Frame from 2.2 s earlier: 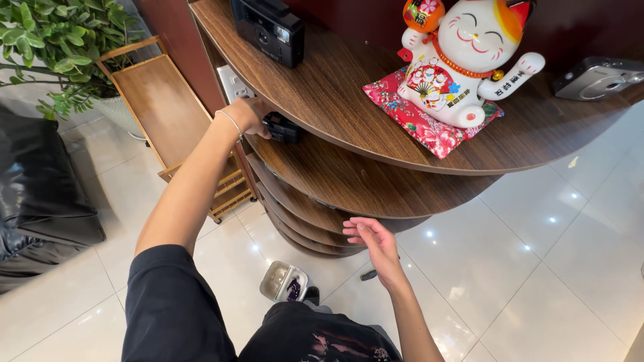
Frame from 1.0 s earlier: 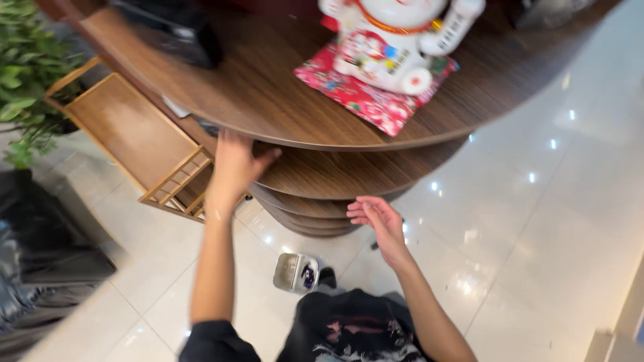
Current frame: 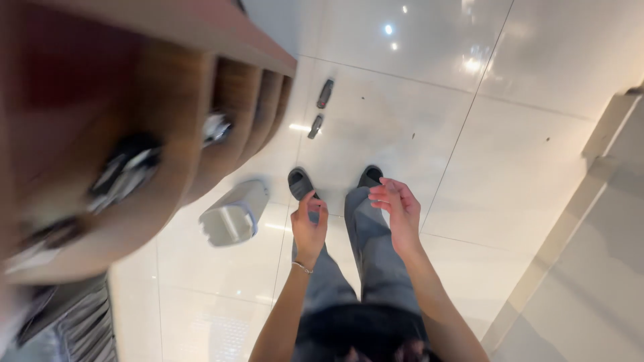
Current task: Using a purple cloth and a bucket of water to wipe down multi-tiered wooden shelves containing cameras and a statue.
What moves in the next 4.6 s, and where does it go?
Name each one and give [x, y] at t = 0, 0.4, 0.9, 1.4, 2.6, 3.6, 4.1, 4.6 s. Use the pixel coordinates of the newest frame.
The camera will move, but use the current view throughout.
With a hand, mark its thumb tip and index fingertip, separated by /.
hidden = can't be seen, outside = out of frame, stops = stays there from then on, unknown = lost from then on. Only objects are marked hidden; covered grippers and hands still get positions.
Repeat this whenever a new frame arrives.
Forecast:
rounded black compact camera: [315, 126] [315, 126] [301, 105] [334, 168] outside outside outside outside
left hand: [323, 207]/[314, 192] [320, 122]/[307, 108] [317, 106]/[303, 94] [350, 156]/[335, 147] outside outside outside outside
right hand: [390, 183]/[379, 179] [378, 126]/[370, 126] [371, 117]/[364, 118] [379, 141]/[371, 141] outside outside outside outside

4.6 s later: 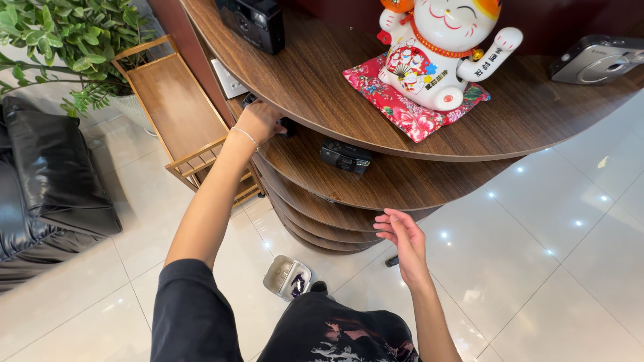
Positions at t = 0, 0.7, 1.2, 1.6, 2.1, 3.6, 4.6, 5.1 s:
boxy black compact camera: [270, 115] hidden hidden hidden hidden hidden [400, 129] [400, 129]
black compact camera with red button: [392, 260] [392, 260] [392, 260] [392, 260] [392, 260] [555, 245] [515, 187] [517, 192]
left hand: [282, 132]/[285, 114] [433, 275]/[438, 258] [491, 330]/[496, 314] [454, 289]/[454, 276] [447, 236]/[450, 220] [634, 280]/[613, 238] [510, 193]/[507, 169] [506, 195]/[497, 170]
right hand: [394, 217]/[384, 211] [459, 266]/[439, 258] outside/[524, 350] [524, 318]/[510, 309] [495, 277]/[485, 273] [602, 301]/[576, 293] [566, 286]/[544, 277] [564, 287]/[542, 278]

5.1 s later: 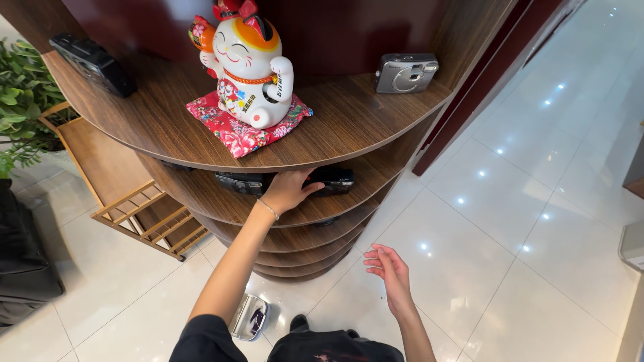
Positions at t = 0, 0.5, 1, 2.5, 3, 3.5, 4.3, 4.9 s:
black compact camera with red button: [329, 181] [303, 172] [303, 172] hidden hidden hidden hidden hidden
purple cloth: [257, 320] [257, 320] [257, 320] hidden hidden [203, 259] [200, 258] [213, 258]
left hand: [322, 186]/[318, 165] [286, 251]/[275, 234] [203, 352]/[188, 346] [209, 282]/[210, 280] [202, 275]/[205, 271] [223, 274]/[234, 269] [222, 267]/[229, 268] [235, 275]/[240, 274]
right hand: [383, 250]/[372, 246] [363, 252]/[352, 251] [283, 300]/[277, 299] [243, 271]/[245, 268] [245, 272]/[245, 259] [224, 255]/[228, 257] [221, 261]/[223, 263] [222, 246]/[225, 247]

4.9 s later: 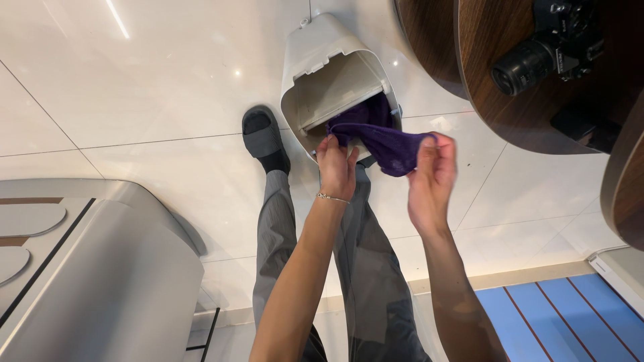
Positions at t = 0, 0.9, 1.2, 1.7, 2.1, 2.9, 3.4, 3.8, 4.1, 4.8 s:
purple cloth: [377, 136] hidden hidden hidden hidden hidden [343, 127] [350, 126] [344, 124] [342, 129]
left hand: [332, 137]/[335, 134] [337, 151]/[342, 139] [337, 149]/[342, 137] [338, 148]/[342, 136] [338, 148]/[342, 137] [336, 137]/[334, 122] [331, 128]/[333, 117] [328, 121]/[338, 122] [329, 115]/[330, 120] [323, 117]/[330, 117]
right hand: [425, 140]/[417, 137] [328, 112]/[334, 97] [324, 112]/[337, 92] [328, 112]/[325, 104] [333, 128]/[335, 114] [328, 118]/[331, 101] [347, 126]/[346, 128] [345, 121]/[351, 120] [350, 114]/[352, 123] [352, 111]/[351, 114]

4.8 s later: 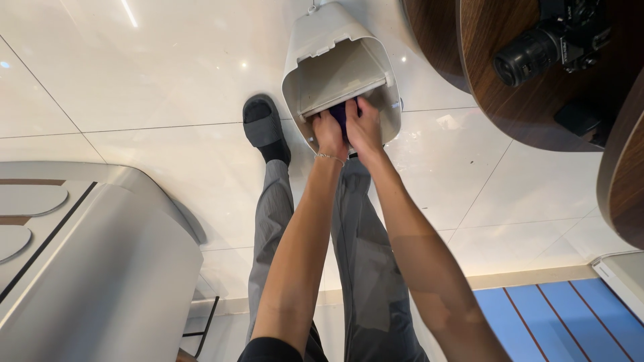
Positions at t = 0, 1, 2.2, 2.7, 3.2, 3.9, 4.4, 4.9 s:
purple cloth: [339, 114] [341, 113] [332, 113] [339, 119] [350, 142] [349, 194] [366, 174] [339, 145]
left hand: [322, 104]/[330, 105] [326, 108]/[335, 109] [319, 111]/[331, 117] [319, 110]/[336, 118] [335, 137]/[332, 132] [361, 206]/[305, 154] [328, 176]/[324, 153] [335, 156]/[330, 127]
right hand: [351, 98]/[350, 102] [344, 101]/[347, 105] [344, 96]/[344, 110] [350, 102]/[348, 117] [361, 149]/[363, 147] [387, 187]/[369, 180] [422, 172]/[407, 167] [349, 180]/[368, 123]

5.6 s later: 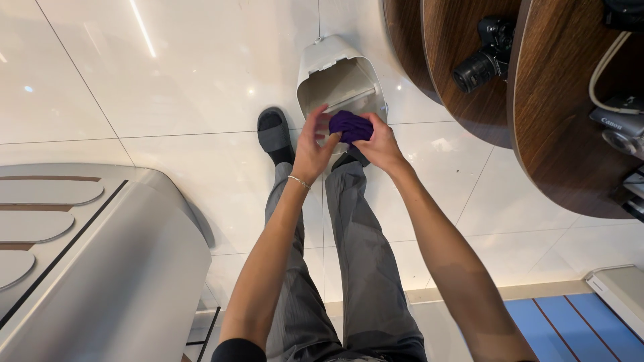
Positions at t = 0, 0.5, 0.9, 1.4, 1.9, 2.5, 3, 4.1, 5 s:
purple cloth: [350, 127] [353, 130] [356, 133] [357, 130] [350, 132] [348, 131] [350, 131] [360, 153] [408, 195]
left hand: [340, 136]/[330, 110] [362, 159]/[350, 109] [352, 146]/[350, 116] [344, 135]/[349, 122] [338, 135]/[342, 131] [343, 137]/[340, 129] [342, 136]/[341, 127] [343, 152]/[345, 151] [389, 197]/[388, 187]
right hand: [356, 140]/[358, 119] [353, 143]/[348, 102] [366, 125]/[351, 121] [347, 153]/[349, 141] [355, 135]/[357, 127] [358, 131]/[357, 124] [363, 129]/[360, 126] [368, 179]/[376, 149] [432, 199]/[427, 175]

